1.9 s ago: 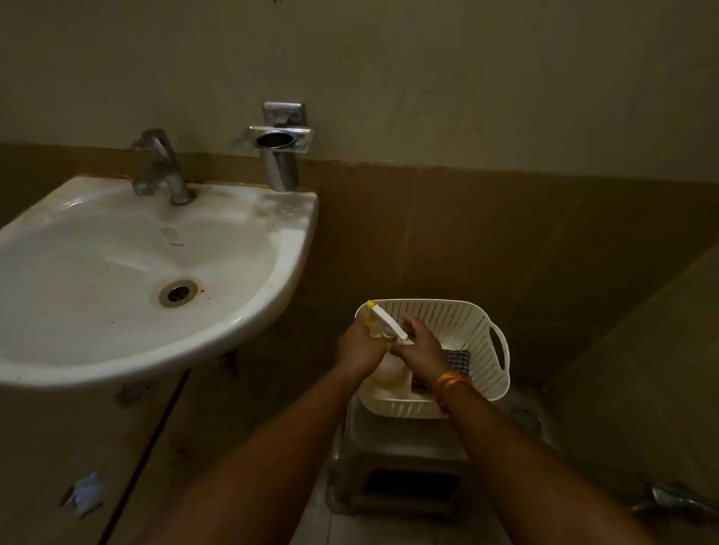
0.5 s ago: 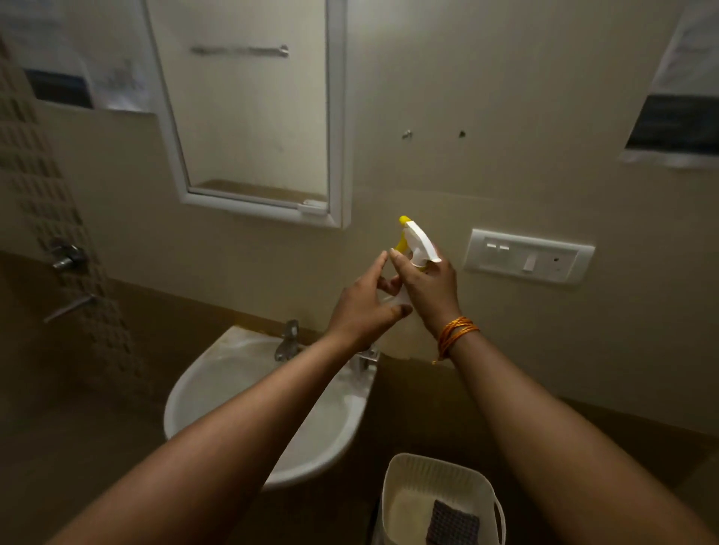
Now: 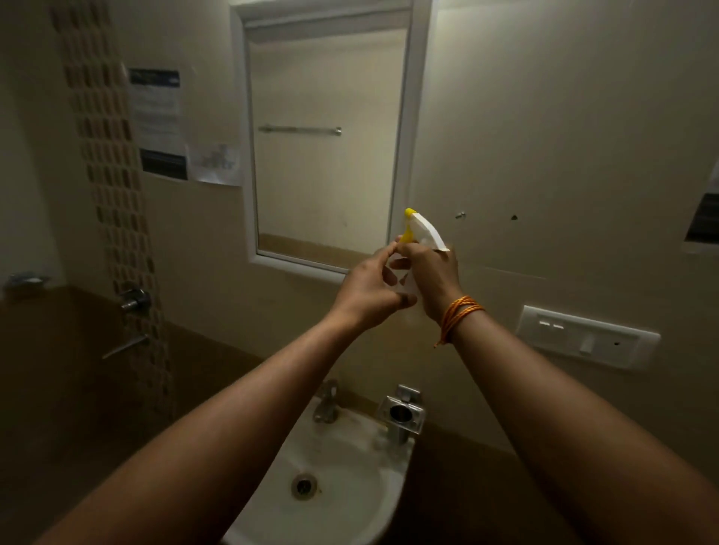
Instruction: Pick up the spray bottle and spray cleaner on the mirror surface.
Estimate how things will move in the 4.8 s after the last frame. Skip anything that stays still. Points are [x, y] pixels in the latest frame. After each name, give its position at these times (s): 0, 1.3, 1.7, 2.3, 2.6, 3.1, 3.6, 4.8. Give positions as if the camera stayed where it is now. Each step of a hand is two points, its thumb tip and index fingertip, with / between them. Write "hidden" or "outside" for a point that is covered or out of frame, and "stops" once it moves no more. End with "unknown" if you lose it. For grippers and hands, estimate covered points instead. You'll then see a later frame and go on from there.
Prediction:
translucent spray bottle with yellow nozzle: [413, 281] [310, 175] [335, 182] [373, 193] [354, 209] [316, 250] [347, 258] [309, 312]
left hand: [410, 293]/[396, 237] [262, 141]/[244, 83] [270, 142]/[254, 84] [310, 153]/[310, 96] [297, 162]/[291, 112] [265, 199]/[269, 148] [278, 204]/[285, 152] [272, 255]/[279, 211]
right hand: [398, 248]/[394, 244] [275, 86]/[287, 116] unknown

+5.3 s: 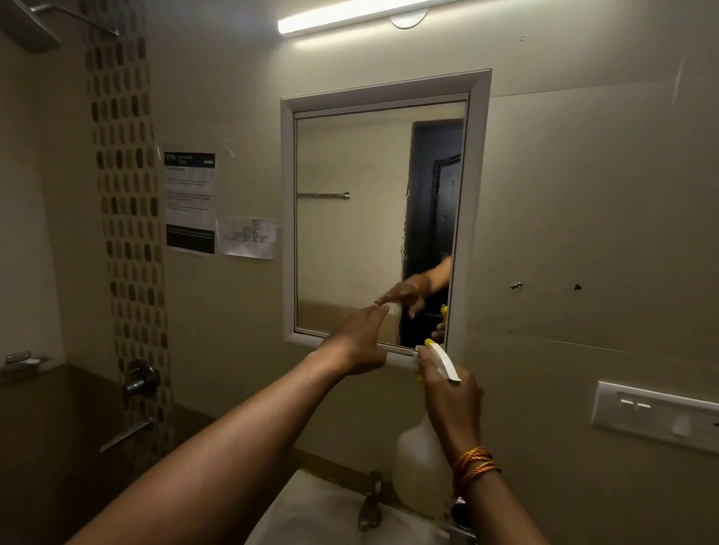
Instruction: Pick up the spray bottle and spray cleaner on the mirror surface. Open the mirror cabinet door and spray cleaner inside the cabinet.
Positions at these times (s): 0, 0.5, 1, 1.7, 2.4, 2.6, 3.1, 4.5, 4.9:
translucent spray bottle with yellow nozzle: [427, 440] [447, 426] [465, 387] [457, 392] [388, 403] [345, 400] [265, 307] [315, 246] [322, 265]
white mirrored cabinet door: [376, 225] [376, 225] [378, 229] [382, 222] [332, 223] [298, 219] [229, 224] stops
left hand: [381, 349]/[386, 301] [395, 336]/[403, 327] [429, 358]/[433, 353] [414, 362]/[418, 359] [352, 217]/[322, 173] [296, 212]/[273, 152] [150, 210]/[116, 137] [129, 211]/[105, 147] [129, 210]/[107, 147]
right hand: [427, 348]/[421, 371] [443, 352]/[445, 361] [450, 330]/[452, 343] [448, 324]/[446, 322] [354, 320]/[348, 323] [307, 320]/[302, 318] [243, 216]/[239, 209] [309, 174]/[304, 190] [308, 199]/[304, 218]

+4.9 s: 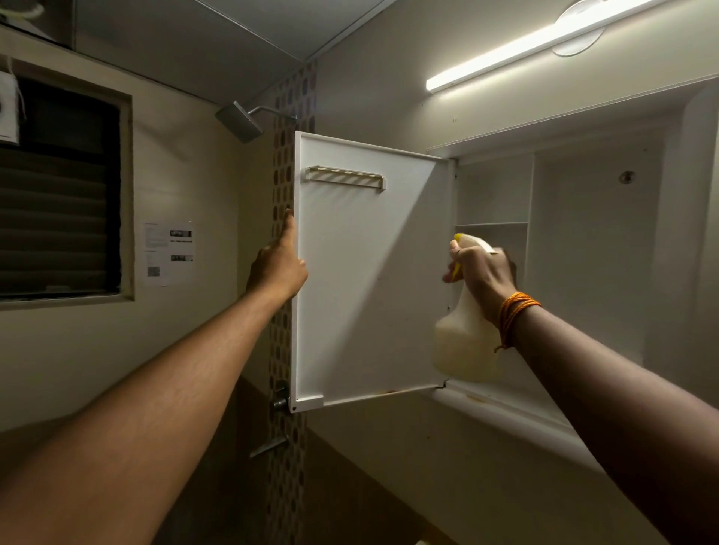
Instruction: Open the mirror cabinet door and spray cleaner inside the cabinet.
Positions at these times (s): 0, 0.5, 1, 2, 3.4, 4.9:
translucent spray bottle with yellow nozzle: [467, 319] [467, 355] [418, 367] [405, 451] [453, 442] [537, 317]
white mirrored cabinet door: [372, 273] [372, 275] [373, 274] [375, 269] [374, 269] [361, 257]
left hand: [297, 260]/[287, 209] [299, 261]/[287, 210] [299, 262]/[288, 211] [300, 263]/[289, 210] [297, 267]/[290, 213] [472, 277]/[490, 222]
right hand: [454, 247]/[448, 267] [458, 269]/[450, 299] [399, 280]/[391, 306] [368, 363]/[364, 382] [438, 355]/[442, 385] [527, 235]/[525, 248]

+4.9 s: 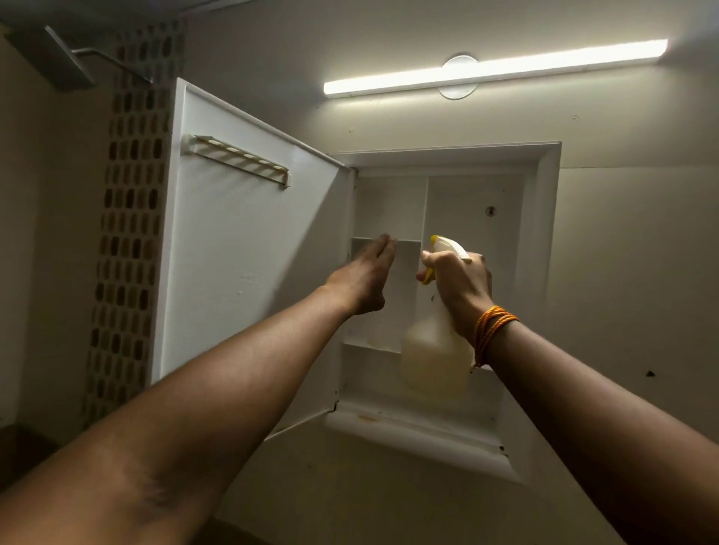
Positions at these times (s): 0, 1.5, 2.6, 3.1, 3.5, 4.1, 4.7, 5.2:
translucent spray bottle with yellow nozzle: [438, 331] [449, 295] [513, 369] [518, 434] [478, 423] [393, 367] [445, 428] [439, 449]
left hand: [374, 291]/[393, 237] [387, 277]/[395, 242] [389, 280]/[393, 249] [390, 279]/[393, 246] [366, 255]/[394, 232] [370, 247]/[395, 227] [368, 252]/[396, 230] [369, 254]/[396, 231]
right hand: [432, 253]/[428, 265] [455, 204]/[447, 230] [518, 268]/[498, 296] [499, 329]/[490, 359] [453, 318]/[443, 354] [412, 281]/[399, 300] [411, 338]/[409, 354] [414, 353]/[411, 378]

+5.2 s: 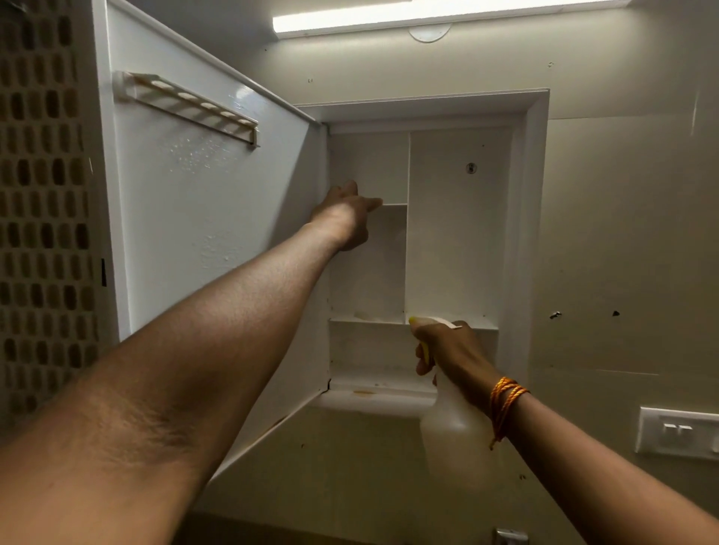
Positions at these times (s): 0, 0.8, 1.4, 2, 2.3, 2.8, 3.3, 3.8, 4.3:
translucent spray bottle with yellow nozzle: [453, 416] [452, 505] [478, 518] outside outside [515, 512] [495, 426] [432, 424] [440, 428]
left hand: [352, 224]/[378, 195] [355, 236]/[373, 201] [355, 237]/[372, 203] [356, 237]/[371, 204] [357, 238]/[371, 203] [356, 233]/[373, 201] [349, 225]/[374, 198] [349, 226]/[373, 199] [353, 231]/[371, 199]
right hand: [415, 324]/[414, 349] [414, 391]/[417, 435] [460, 405]/[446, 432] [516, 440]/[493, 457] [538, 434]/[516, 461] [530, 416]/[504, 423] [490, 323]/[478, 353] [411, 326]/[400, 355] [421, 344]/[414, 357]

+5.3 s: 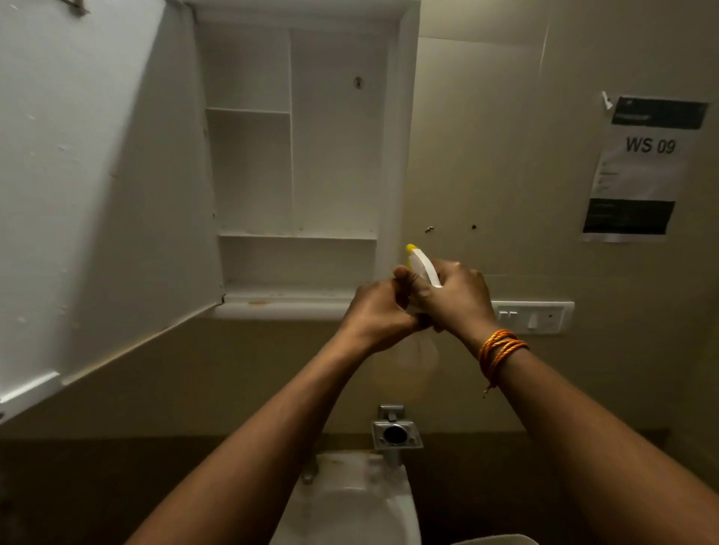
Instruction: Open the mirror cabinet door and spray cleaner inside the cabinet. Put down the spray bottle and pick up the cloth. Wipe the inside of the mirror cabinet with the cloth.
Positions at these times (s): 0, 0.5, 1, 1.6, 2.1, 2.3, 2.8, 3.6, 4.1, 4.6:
translucent spray bottle with yellow nozzle: [411, 331] [504, 418] [530, 507] outside outside outside outside stops
dark checkered cloth: hidden outside outside outside outside outside outside [552, 531] [554, 434] [495, 313]
left hand: [438, 321]/[425, 295] [507, 402]/[503, 382] [529, 503]/[530, 480] outside outside outside outside [531, 528]/[516, 498] [520, 416]/[506, 411] [451, 278]/[438, 265]
right hand: [397, 270]/[417, 287] [500, 400]/[492, 387] [527, 498]/[519, 486] outside outside outside outside [531, 513]/[530, 511] [518, 407]/[520, 401] [486, 294]/[462, 290]

